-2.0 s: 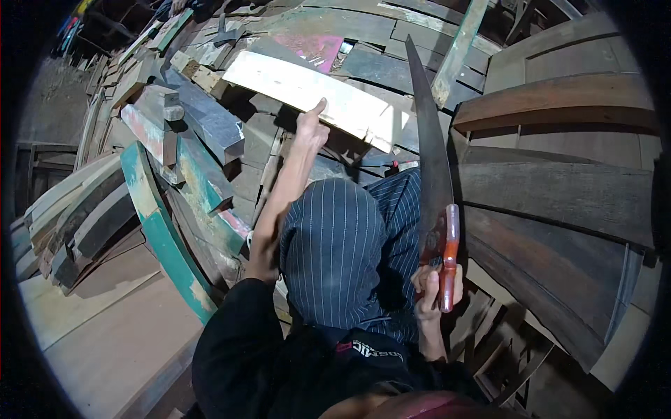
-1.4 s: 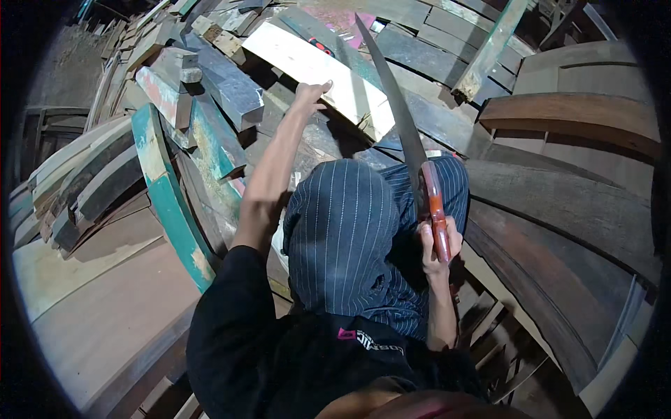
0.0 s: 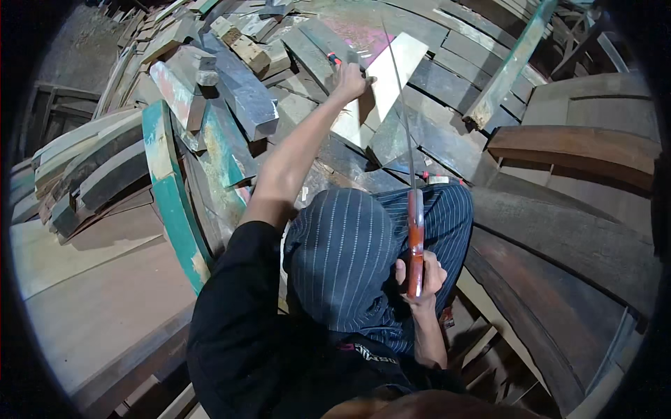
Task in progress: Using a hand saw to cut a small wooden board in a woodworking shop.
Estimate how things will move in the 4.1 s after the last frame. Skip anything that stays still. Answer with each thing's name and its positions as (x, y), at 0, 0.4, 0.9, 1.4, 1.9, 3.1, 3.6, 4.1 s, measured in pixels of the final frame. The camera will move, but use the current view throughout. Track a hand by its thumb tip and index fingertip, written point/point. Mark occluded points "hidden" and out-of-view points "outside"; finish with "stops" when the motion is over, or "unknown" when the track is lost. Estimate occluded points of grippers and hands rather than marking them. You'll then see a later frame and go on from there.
hand saw with red-brown handle: (410, 159) (414, 152) (392, 160) (318, 123) (283, 141) (316, 123) (307, 136) (288, 132)
pale wooden board: (383, 84) (384, 81) (378, 84) (357, 92) (357, 92) (368, 94) stops
left hand: (373, 78)/(358, 75) (373, 103)/(347, 99) (343, 115)/(326, 111) (324, 190)/(313, 160) (283, 205)/(276, 188) (285, 193)/(276, 178) (276, 205)/(257, 189) (269, 202)/(250, 182)
right hand: (396, 255)/(413, 249) (400, 242)/(416, 237) (393, 228)/(406, 219) (312, 202)/(313, 180) (289, 237)/(278, 225) (350, 135)/(350, 141) stops

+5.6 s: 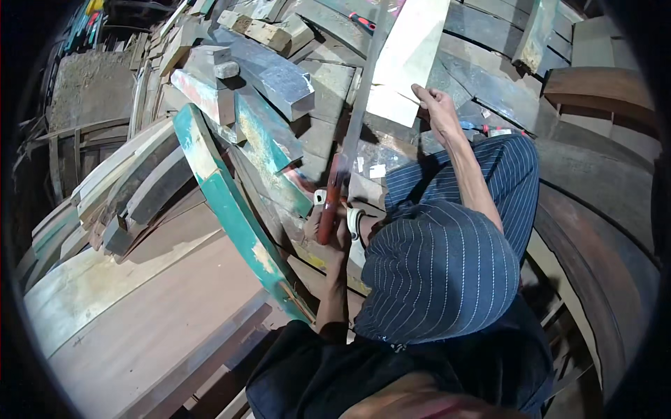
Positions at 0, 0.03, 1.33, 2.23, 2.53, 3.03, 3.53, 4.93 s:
hand saw with red-brown handle: (359, 113) (359, 111) (374, 105) (369, 93) (383, 75) (372, 107) (383, 98) (372, 115)
left hand: (341, 204)/(337, 201) (340, 204)/(337, 201) (357, 187)/(350, 189) (351, 174)/(346, 184) (356, 153)/(349, 164) (357, 192)/(354, 202) (361, 179)/(357, 188) (371, 196)/(367, 207)
right hand: (415, 85)/(411, 92) (415, 84)/(411, 91) (421, 87)/(420, 91) (419, 83)/(418, 95) (419, 88)/(417, 98) (419, 90)/(420, 98) (419, 93)/(421, 101) (414, 90)/(413, 96)

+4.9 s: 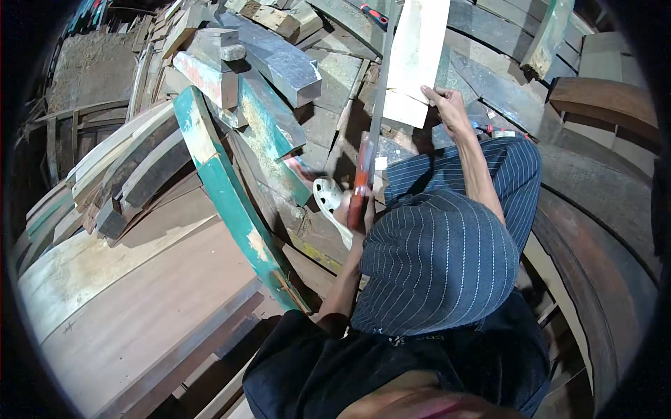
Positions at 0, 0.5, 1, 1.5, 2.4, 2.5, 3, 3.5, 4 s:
hand saw with red-brown handle: (379, 107) (378, 111) (373, 93) (383, 75) (379, 90) (384, 93) (391, 94) (398, 105) (402, 71)
pale wooden board: (417, 52) (419, 49) (431, 42) (433, 45) (437, 44) (437, 45) (439, 48) (435, 56) (433, 58)
left hand: (372, 188)/(367, 199) (369, 202)/(365, 212) (357, 173)/(356, 185) (370, 159)/(367, 168) (357, 170)/(352, 182) (361, 173)/(356, 185) (370, 178)/(364, 189) (386, 181)/(381, 180) (383, 146)/(379, 155)
right hand: (422, 85)/(420, 91) (422, 82)/(423, 91) (426, 79)/(426, 88) (426, 81)/(425, 91) (429, 73)/(430, 82) (432, 74)/(445, 76) (428, 28)/(439, 11) (435, 36)/(438, 16) (437, 35)/(442, 15)

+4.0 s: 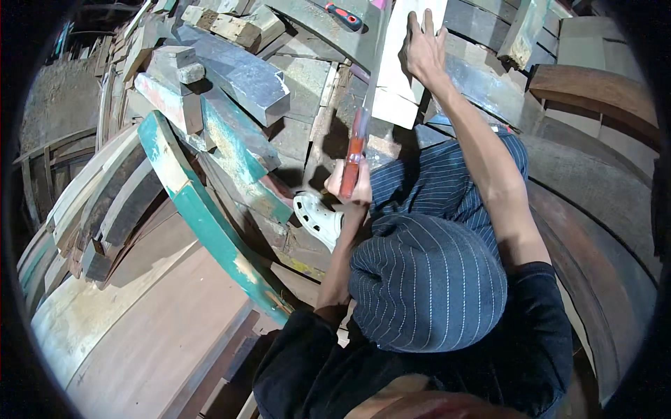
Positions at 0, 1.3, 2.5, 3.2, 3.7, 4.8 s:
hand saw with red-brown handle: (375, 73) (378, 99) (374, 112) (375, 100) (374, 52) (375, 90)
left hand: (362, 156)/(358, 165) (370, 179)/(363, 182) (368, 200)/(363, 200) (377, 186)/(370, 187) (368, 127)/(362, 142) (376, 177)/(371, 179)

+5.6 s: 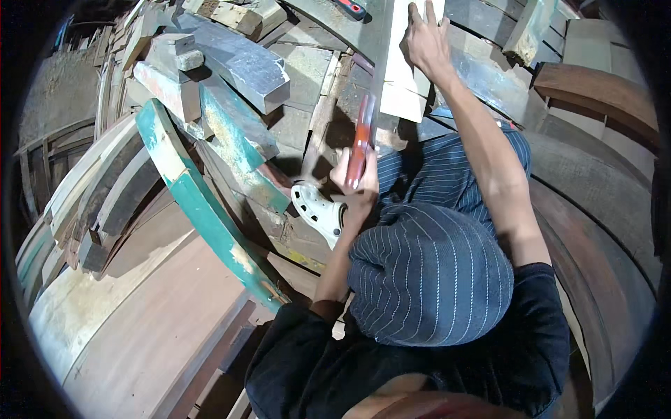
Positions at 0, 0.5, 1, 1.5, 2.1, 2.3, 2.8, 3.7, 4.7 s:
hand saw with red-brown handle: (380, 65) (381, 66) (377, 114) (380, 62) (380, 68) (382, 53) (378, 108) (378, 69) (370, 137)
left hand: (366, 151)/(363, 159) (371, 146)/(366, 156) (371, 196)/(366, 196) (362, 167)/(356, 177) (372, 150)/(366, 157) (375, 130)/(369, 142) (370, 185)/(368, 192) (371, 172)/(368, 168) (350, 227)/(347, 223)

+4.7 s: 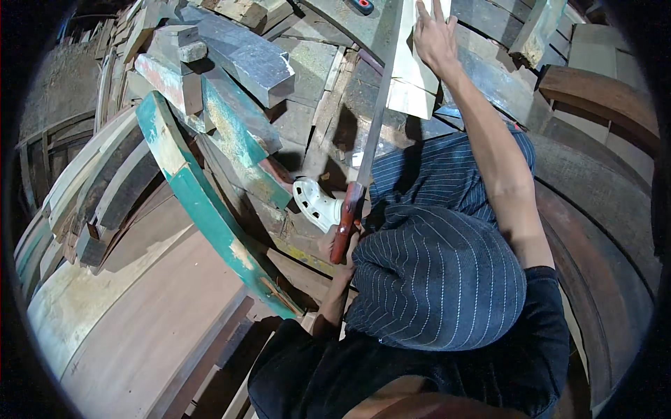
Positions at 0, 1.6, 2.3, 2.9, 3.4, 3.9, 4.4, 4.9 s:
hand saw with red-brown handle: (374, 134) (386, 106) (385, 63) (387, 72) (379, 138) (379, 129) (384, 64) (379, 122)
pale wooden board: (419, 43) (420, 46) (417, 55) stops
left hand: (352, 224)/(349, 220) (376, 189)/(374, 189) (378, 154)/(377, 147) (380, 164)/(375, 158) (372, 207)/(369, 205) (368, 212)/(367, 205) (380, 177)/(377, 169) (373, 202)/(369, 194)
right hand: (422, 24)/(426, 3) (422, 25)/(421, 3) (418, 33)/(417, 11) stops

